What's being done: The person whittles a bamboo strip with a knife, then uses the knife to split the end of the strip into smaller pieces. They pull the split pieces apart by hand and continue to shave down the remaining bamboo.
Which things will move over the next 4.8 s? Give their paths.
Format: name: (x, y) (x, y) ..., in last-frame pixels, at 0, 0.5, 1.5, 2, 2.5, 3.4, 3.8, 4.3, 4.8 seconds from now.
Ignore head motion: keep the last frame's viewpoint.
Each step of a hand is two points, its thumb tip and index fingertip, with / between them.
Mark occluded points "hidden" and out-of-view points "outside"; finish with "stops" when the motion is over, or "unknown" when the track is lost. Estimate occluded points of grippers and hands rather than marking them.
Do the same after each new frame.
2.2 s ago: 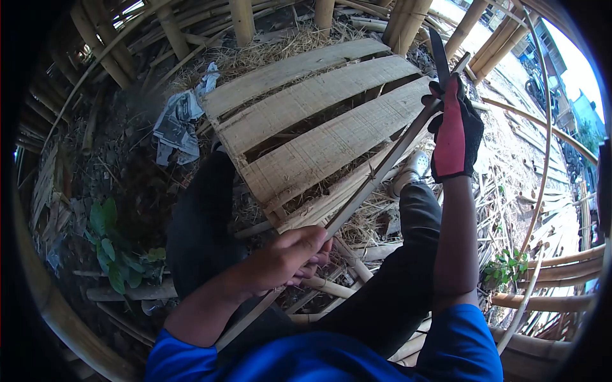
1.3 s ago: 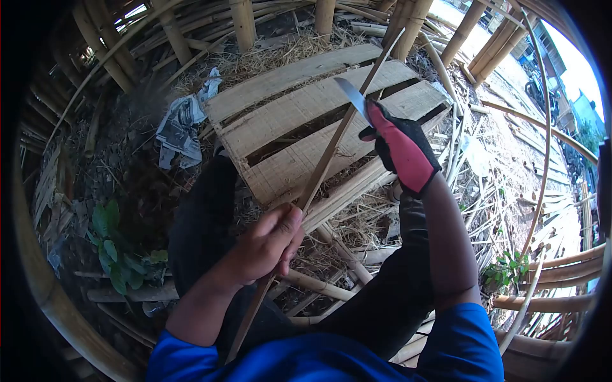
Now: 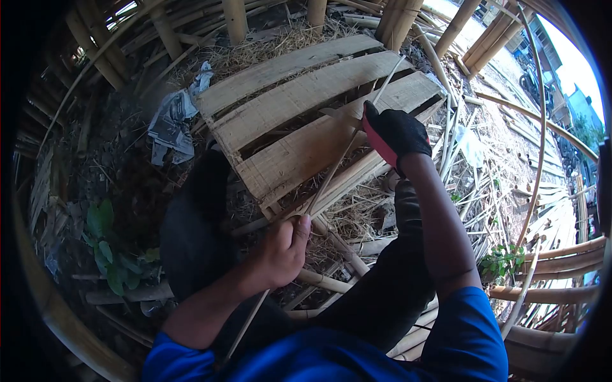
long flat bamboo strip: (318, 199) (316, 196) (317, 194) (319, 192) (316, 193) (318, 199) (343, 185) (367, 160) (306, 159)
green-handled knife: (354, 122) (354, 121) (380, 106) (385, 106) (354, 123) (353, 129) (397, 105) (410, 87) (314, 122)
left hand: (307, 216)/(303, 239) (305, 210)/(299, 236) (302, 212)/(301, 234) (299, 212)/(297, 237) (302, 211)/(297, 232) (303, 225)/(299, 249) (326, 233)/(316, 238) (338, 118)/(337, 127) (351, 55)/(343, 88)
right hand: (368, 103)/(380, 130) (367, 96)/(374, 124) (389, 93)/(392, 117) (398, 89)/(399, 111) (371, 108)/(376, 130) (372, 117)/(368, 147) (427, 94)/(393, 131) (390, 94)/(384, 90) (300, 134)/(318, 134)

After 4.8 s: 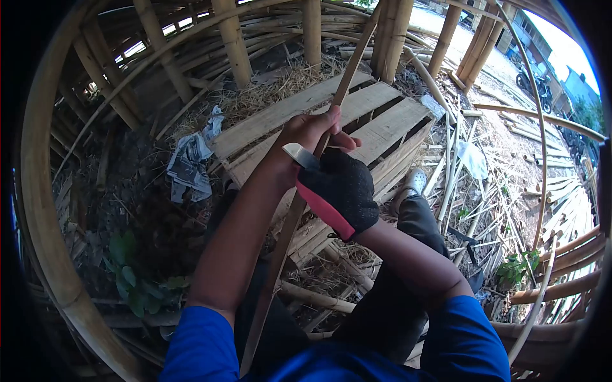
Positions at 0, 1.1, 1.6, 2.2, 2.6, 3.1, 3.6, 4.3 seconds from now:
long flat bamboo strip: (304, 191) (281, 203) (281, 200) (279, 227) (275, 231) (310, 199) (315, 176) (319, 195)
green-handled knife: (308, 160) (276, 206) (276, 207) (274, 205) (262, 201) (330, 106) (366, 122) (360, 119)
left hand: (332, 100)/(329, 130) (305, 100)/(307, 129) (305, 107)/(307, 134) (304, 114)/(305, 136) (302, 116)/(305, 137) (274, 131)/(292, 154) (296, 215)/(309, 216) (297, 227)/(313, 233)
right hand: (298, 171)/(313, 170) (273, 215)/(283, 207) (273, 218)/(285, 211) (277, 211)/(263, 178) (258, 201)/(263, 194) (335, 108)/(318, 141) (373, 112)/(353, 126) (369, 107)/(378, 146)

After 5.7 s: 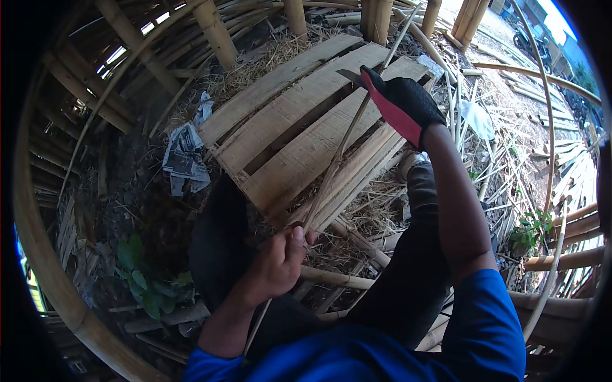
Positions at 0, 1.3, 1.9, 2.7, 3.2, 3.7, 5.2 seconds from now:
long flat bamboo strip: (323, 188) (312, 169) (303, 184) (272, 196) (283, 197) (277, 196) (282, 208)
green-handled knife: (360, 80) (318, 107) (299, 150) (269, 138) (281, 136) (273, 141) (272, 174)
left hand: (298, 226)/(307, 239) (309, 68)/(330, 89) (312, 81)/(318, 107) (279, 74)/(289, 90) (288, 78)/(299, 95) (281, 76)/(292, 93) (284, 88)/(296, 101)
right hand: (370, 73)/(387, 102) (322, 103)/(317, 85) (299, 110)/(309, 151) (282, 151)/(292, 133) (308, 150)/(305, 140) (297, 148)/(299, 136) (292, 185)/(293, 172)

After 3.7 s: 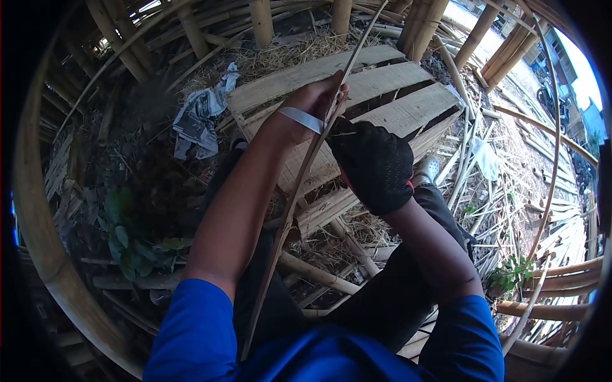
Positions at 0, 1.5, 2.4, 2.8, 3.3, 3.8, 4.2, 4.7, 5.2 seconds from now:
long flat bamboo strip: (300, 181) (300, 194) (292, 201) (286, 203) (286, 206) (285, 200) (288, 205) (292, 206) (289, 199)
green-handled knife: (318, 126) (304, 158) (291, 176) (285, 178) (287, 189) (282, 181) (286, 185) (291, 184) (298, 179)
left hand: (337, 67)/(342, 86) (335, 79)/(343, 95) (329, 78)/(336, 93) (325, 71)/(332, 83) (328, 78)/(332, 90) (325, 73)/(332, 86) (327, 77)/(329, 88) (333, 82)/(337, 95) (332, 69)/(338, 84)
right hand: (340, 139)/(344, 128) (322, 174)/(326, 161) (314, 195)/(314, 180) (318, 193)/(314, 176) (303, 213)/(301, 197) (309, 184)/(313, 170) (306, 192)/(316, 183) (315, 204)/(316, 193) (310, 200)/(308, 193)

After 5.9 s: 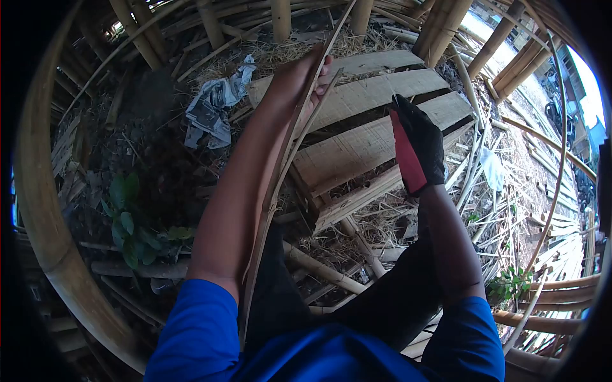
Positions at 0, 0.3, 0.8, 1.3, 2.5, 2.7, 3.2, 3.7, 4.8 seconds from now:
long flat bamboo strip: (274, 186) (270, 183) (280, 183) (344, 180) (373, 182) (375, 181) (377, 178) (399, 173) (417, 168)
green-handled knife: (395, 101) (376, 123) (406, 135) stops
left hand: (326, 42)/(333, 61) (314, 45)/(322, 68) (328, 46)/(341, 63) (373, 72)/(376, 100) (398, 94)/(396, 107) (385, 92)/(391, 102) (381, 97)/(389, 101) (398, 132)/(400, 139) (403, 178)/(410, 161)
right hand: (391, 113)/(399, 95) (378, 118)/(383, 110) (357, 145)/(339, 136) (362, 142)/(342, 144) (415, 101)/(386, 124) (415, 97)/(385, 123) (414, 96)/(385, 123) (438, 91)/(421, 102) (467, 91)/(448, 97)

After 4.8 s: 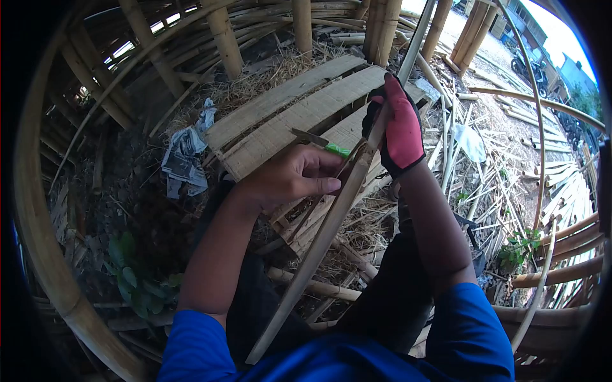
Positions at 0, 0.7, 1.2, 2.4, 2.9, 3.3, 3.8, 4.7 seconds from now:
long flat bamboo strip: (359, 172) (354, 177) (346, 179) (333, 187) (321, 188) (315, 188) (328, 158) (317, 178)
left hand: (341, 187)/(351, 167) (314, 129)/(311, 120) (315, 126)/(322, 127) (315, 137)/(317, 133) (306, 138)/(316, 125) (307, 148)/(333, 147) (334, 203)/(349, 192) (333, 221)/(327, 195)
right hand: (393, 78)/(376, 92) (391, 79)/(366, 101) (379, 82)/(356, 102) (373, 92)/(351, 108) (363, 92)/(342, 117) (362, 99)/(332, 131) (352, 100)/(326, 133) unknown

